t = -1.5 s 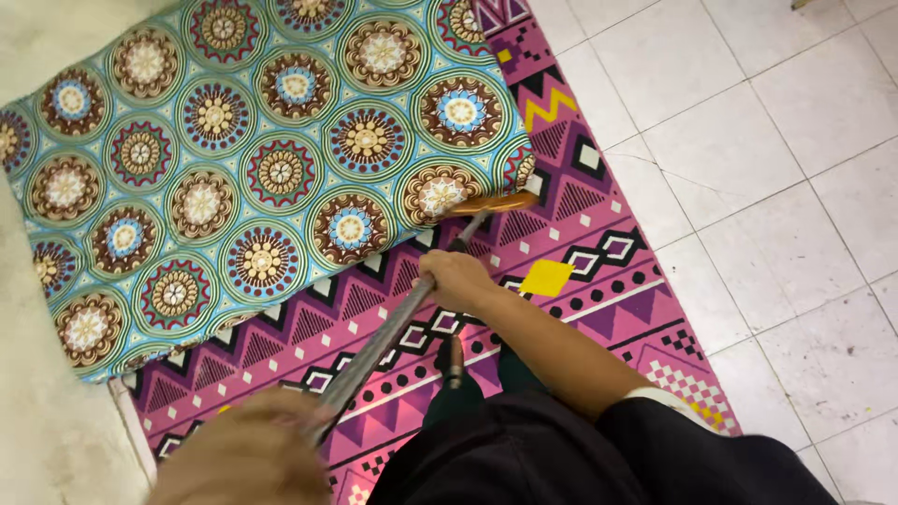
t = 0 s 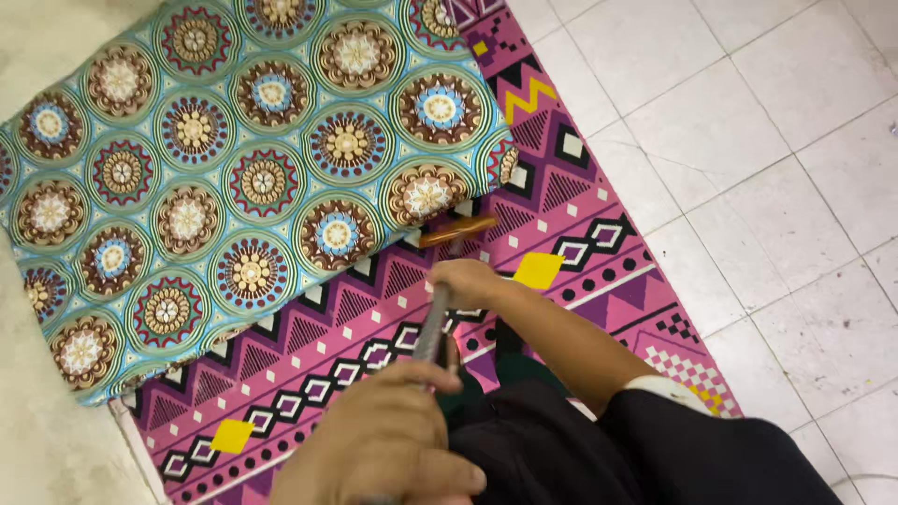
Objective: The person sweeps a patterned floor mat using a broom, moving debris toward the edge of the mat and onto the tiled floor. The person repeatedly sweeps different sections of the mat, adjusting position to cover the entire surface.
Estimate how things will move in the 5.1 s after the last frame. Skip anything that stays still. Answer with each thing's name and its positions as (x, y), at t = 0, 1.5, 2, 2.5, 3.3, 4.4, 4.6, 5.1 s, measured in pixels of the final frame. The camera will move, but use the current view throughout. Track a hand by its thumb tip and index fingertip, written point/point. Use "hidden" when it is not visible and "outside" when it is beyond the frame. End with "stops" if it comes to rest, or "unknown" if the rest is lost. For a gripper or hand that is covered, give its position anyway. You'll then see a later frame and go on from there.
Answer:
broom with grey handle and orange head: (441, 297) (485, 269) (467, 293) (441, 300) (522, 274) (540, 299) (576, 273) (568, 248)
left hand: (432, 471)/(437, 460) (470, 399)/(466, 387) (416, 430)/(428, 420) (381, 432)/(394, 431) (495, 397)/(499, 384) (576, 435)/(598, 437) (543, 337)/(556, 326) (590, 327)/(592, 321)
right hand: (440, 298)/(439, 288) (484, 256)/(498, 247) (465, 287)/(472, 278) (450, 287)/(451, 280) (518, 249)/(522, 256) (513, 275)/(519, 270) (578, 259)/(583, 257) (547, 231)/(551, 233)

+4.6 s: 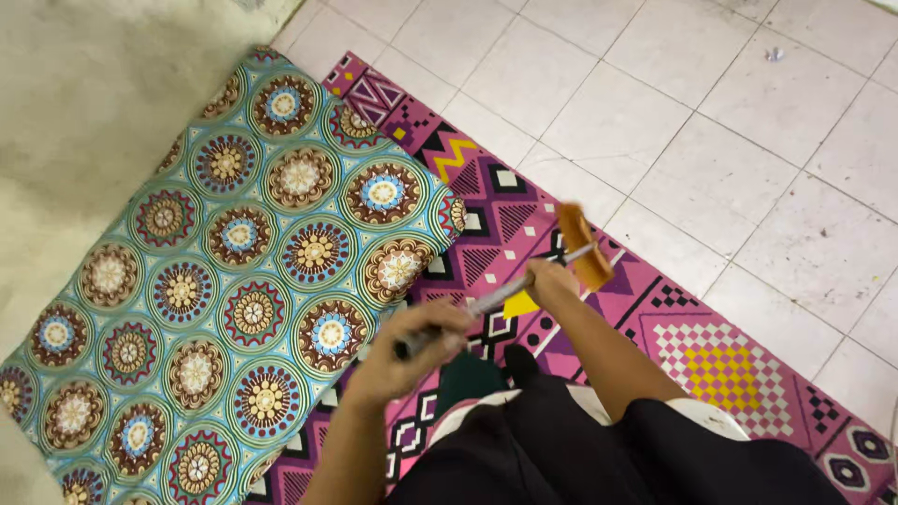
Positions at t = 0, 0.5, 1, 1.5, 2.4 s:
broom with grey handle and orange head: (508, 290) (480, 271) (439, 215) (408, 173) (539, 100)
left hand: (459, 349)/(465, 334) (452, 315)/(451, 310) (405, 218)/(400, 212) (386, 209)/(390, 191) (515, 51)/(520, 44)
right hand: (527, 281)/(532, 278) (486, 268)/(491, 269) (447, 237)/(450, 227) (403, 203)/(412, 198) (539, 130)/(538, 140)

